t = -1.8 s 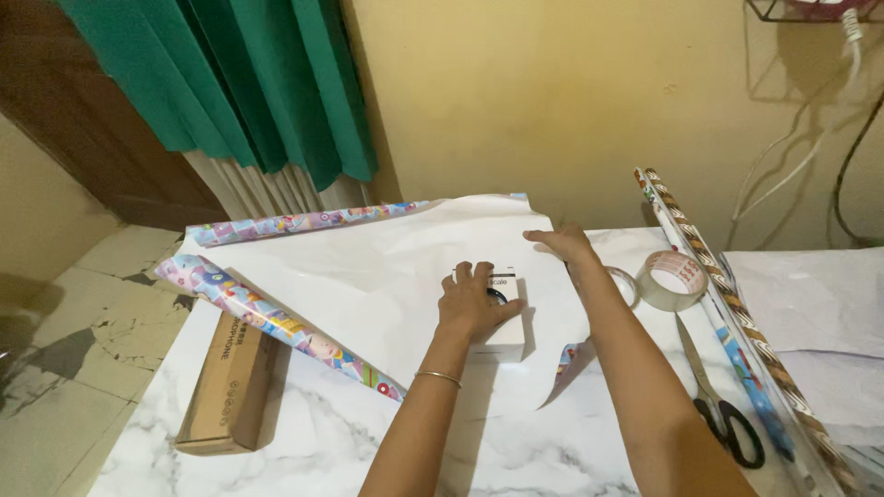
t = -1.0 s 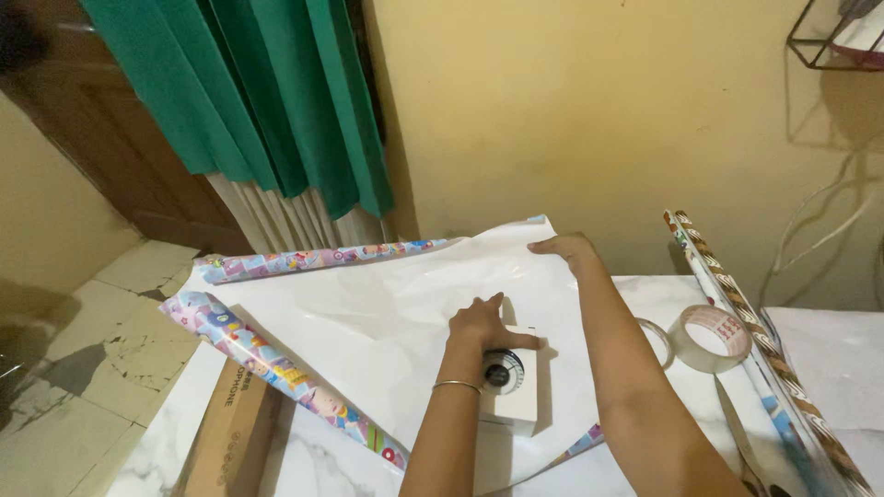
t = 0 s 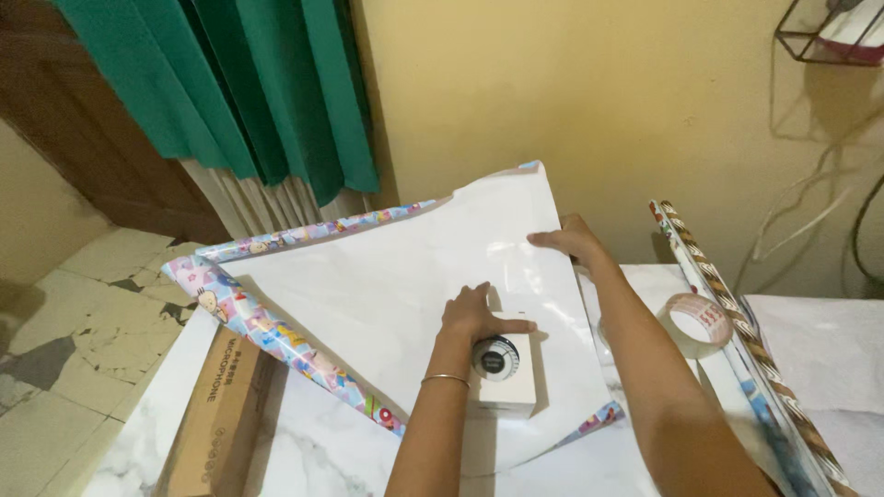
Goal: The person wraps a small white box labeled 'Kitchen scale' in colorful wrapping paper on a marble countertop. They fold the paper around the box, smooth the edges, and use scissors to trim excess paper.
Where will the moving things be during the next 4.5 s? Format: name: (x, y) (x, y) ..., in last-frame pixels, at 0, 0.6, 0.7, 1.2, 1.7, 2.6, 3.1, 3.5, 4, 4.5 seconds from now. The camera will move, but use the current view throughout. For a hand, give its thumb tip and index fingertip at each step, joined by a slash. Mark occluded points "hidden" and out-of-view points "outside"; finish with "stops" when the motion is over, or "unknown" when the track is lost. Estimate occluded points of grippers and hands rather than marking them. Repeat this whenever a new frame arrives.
colorful cartoon wrapping paper sheet: (407, 297) (411, 282) (413, 281) (400, 287) (407, 281) (386, 294) (398, 267) (422, 195) (429, 190) (439, 187)
white kitchen scale box: (503, 366) (484, 341) (464, 343) (478, 345) (479, 360) (476, 342) (474, 331) hidden hidden hidden
left hand: (530, 337)/(484, 286) (518, 361)/(464, 287) (499, 360)/(447, 289) (477, 315)/(458, 294) (475, 361)/(450, 365) (402, 370)/(317, 353) (413, 349)/(400, 328) (488, 336)/(474, 301) (475, 330)/(478, 310) (470, 312)/(476, 309)
right hand: (531, 242)/(537, 233) (532, 276)/(528, 250) (530, 272)/(526, 243) (479, 266)/(503, 226) (454, 288)/(480, 239) (455, 330)/(460, 290) (465, 321)/(465, 301) (478, 316)/(474, 298) (490, 303)/(481, 298) (480, 309)/(488, 301)

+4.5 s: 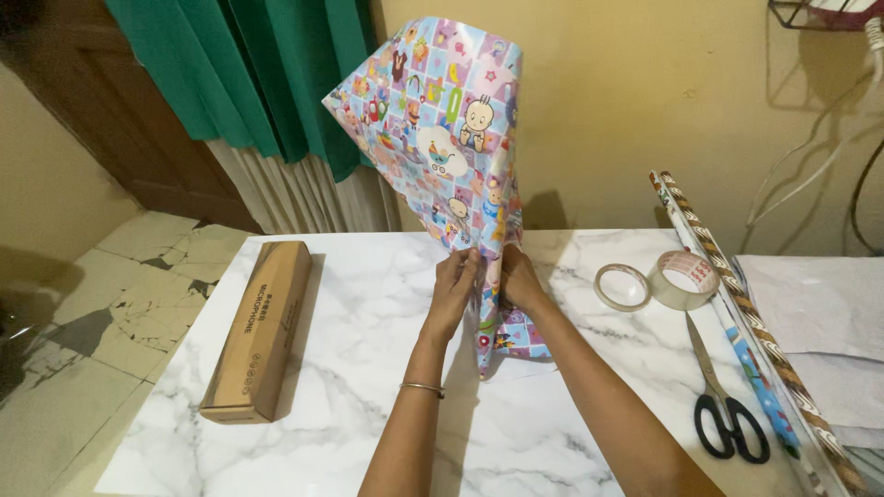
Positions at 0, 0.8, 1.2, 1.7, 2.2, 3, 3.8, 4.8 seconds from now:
colorful cartoon wrapping paper sheet: (449, 152) (400, 237) (396, 249) (397, 249) (426, 223) (468, 183) (419, 254) (398, 247)
white kitchen scale box: hidden hidden hidden hidden hidden hidden (496, 284) (590, 282)
left hand: (475, 256)/(481, 257) (449, 282)/(410, 240) (468, 291)/(455, 282) (385, 310)/(327, 308) (425, 280)/(424, 272) (486, 280)/(478, 255) (493, 285)/(451, 269) (489, 337)/(480, 316)
right hand: (486, 262)/(493, 256) (466, 284)/(469, 257) (469, 285)/(461, 250) (456, 311)/(451, 281) (449, 311)/(451, 274) (482, 277)/(484, 257) (513, 266)/(536, 261) (600, 271)/(608, 248)

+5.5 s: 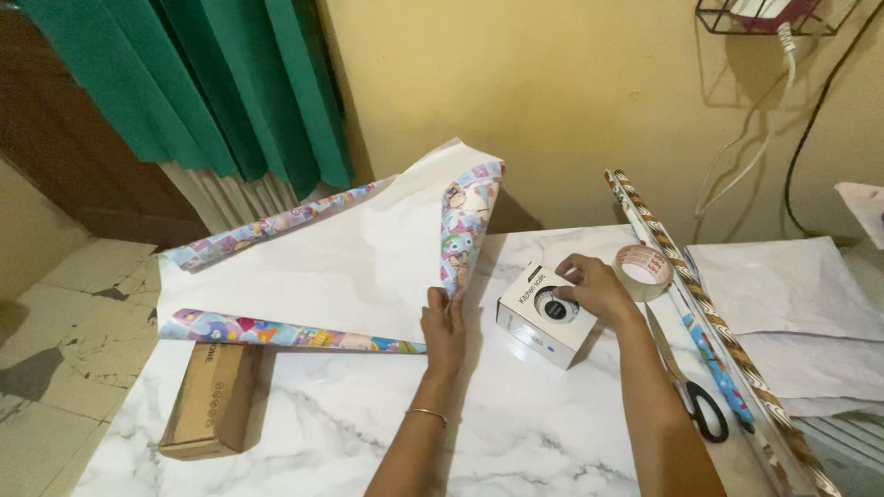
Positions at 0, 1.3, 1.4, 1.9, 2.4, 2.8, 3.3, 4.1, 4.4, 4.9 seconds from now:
colorful cartoon wrapping paper sheet: (352, 262) (396, 258) (412, 252) (405, 253) (391, 262) (367, 228) (373, 239) (371, 270) (373, 276) (382, 261)
white kitchen scale box: (547, 315) (528, 328) stops
left hand: (459, 295)/(452, 301) (456, 321)/(457, 318) (455, 321)/(463, 314) (446, 330)/(451, 308) (476, 341)/(481, 327) (460, 329)/(451, 309) (367, 314)/(378, 310) (322, 321)/(302, 330) (317, 333)/(293, 338) (326, 315)/(319, 330)
right hand: (555, 296)/(561, 272) (547, 209)/(554, 207) (554, 194)/(557, 191) (560, 180)/(564, 163) (448, 207)/(444, 191) (369, 304)/(358, 290) (382, 330)/(368, 309) (481, 282)/(475, 259) (471, 274)/(468, 254) (502, 245)/(496, 232)

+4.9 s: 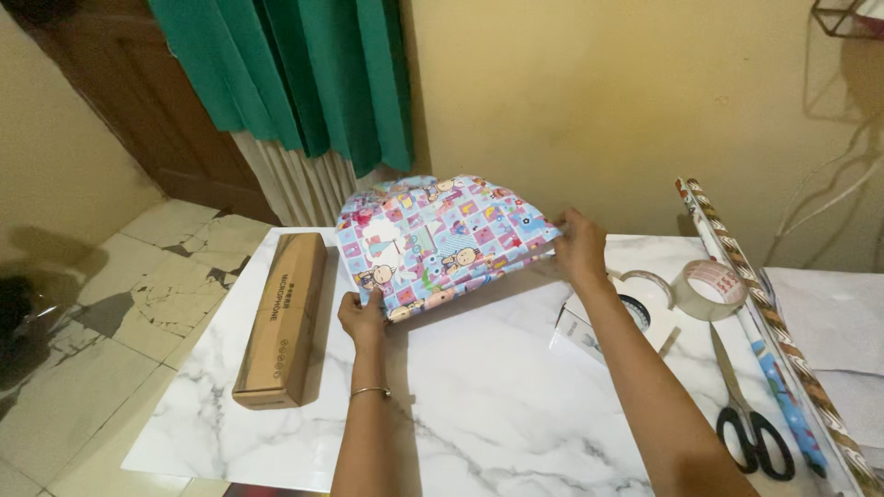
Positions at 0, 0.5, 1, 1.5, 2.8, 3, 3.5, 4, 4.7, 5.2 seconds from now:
colorful cartoon wrapping paper sheet: (439, 242) (463, 237) (469, 243) (474, 232) (482, 219) (487, 222) (486, 226) (458, 238) (431, 248) (426, 246)
left hand: (379, 287)/(370, 301) (416, 282)/(407, 263) (421, 281)/(413, 258) (441, 269)/(417, 263) (448, 263)/(441, 262) (451, 265)/(446, 274) (455, 276)/(441, 283) (417, 282)/(414, 274) (369, 296)/(367, 282) (356, 288)/(352, 269)
right hand: (563, 239)/(559, 225) (471, 293)/(470, 274) (460, 322)/(453, 306) (478, 312)/(473, 305) (486, 289)/(481, 283) (482, 286)/(483, 283) (476, 290)/(482, 296) (500, 266)/(504, 266) (524, 242)/(530, 243) (522, 273)/(524, 290)

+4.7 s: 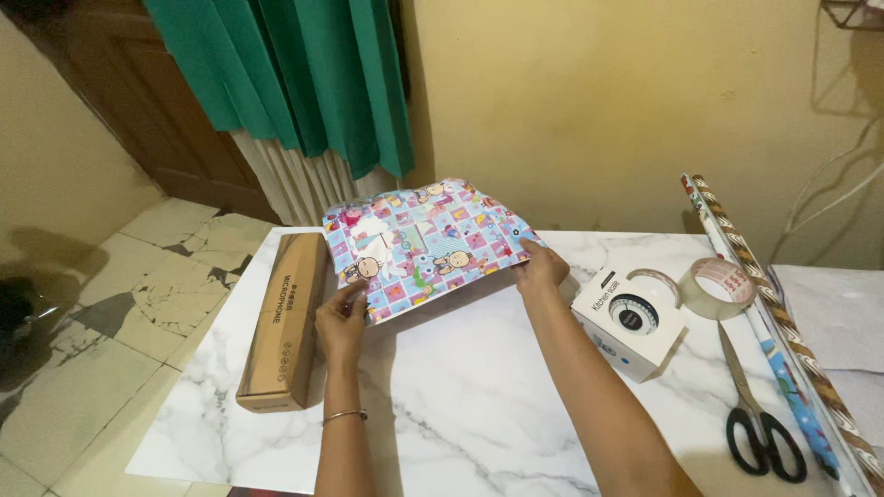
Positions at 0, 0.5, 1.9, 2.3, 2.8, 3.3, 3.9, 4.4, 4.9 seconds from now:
colorful cartoon wrapping paper sheet: (428, 248) (423, 247) (439, 215) (470, 160) (452, 165) (452, 180) (469, 201) (465, 202) (474, 198)
left hand: (366, 298)/(364, 284) (352, 290)/(349, 271) (325, 261)/(302, 264) (440, 282)/(431, 281) (368, 275)/(366, 274) (341, 267)/(337, 266) (336, 255)/(332, 251) (335, 263)/(347, 281) (382, 288)/(393, 277)
right hand: (523, 241)/(528, 242) (521, 272)/(524, 290) (504, 265)/(515, 241) (480, 261)/(496, 234) (576, 203)/(594, 200) (583, 204)/(571, 197) (638, 196)/(643, 204) (640, 209)/(659, 210) (488, 244)/(500, 239)

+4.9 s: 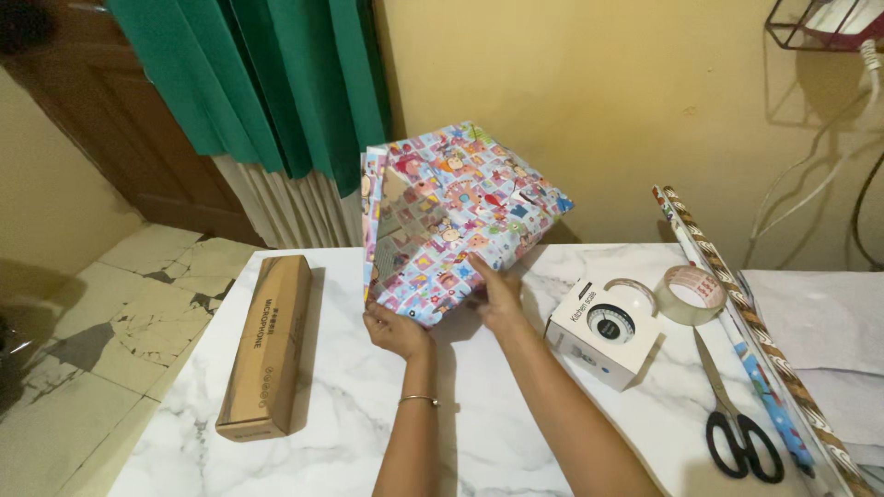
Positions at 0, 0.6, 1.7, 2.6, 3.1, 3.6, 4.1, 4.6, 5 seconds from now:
colorful cartoon wrapping paper sheet: (456, 214) (456, 231) (430, 249) (444, 250) (450, 254) (438, 258) (437, 256) (428, 254) (401, 242)
left hand: (369, 305)/(379, 294) (400, 298)/(382, 274) (368, 285)/(366, 280) (367, 294)/(351, 279) (328, 295)/(318, 299) (297, 292)/(283, 295) (331, 289)/(313, 299) (344, 290)/(346, 287) (313, 289)/(320, 289)
right hand: (472, 258)/(483, 252) (491, 262)/(492, 246) (496, 206)/(513, 167) (447, 323)/(444, 298) (467, 310)/(461, 292) (461, 319)/(458, 303) (458, 323)/(457, 310) (452, 333)/(449, 309) (476, 302)/(462, 283)

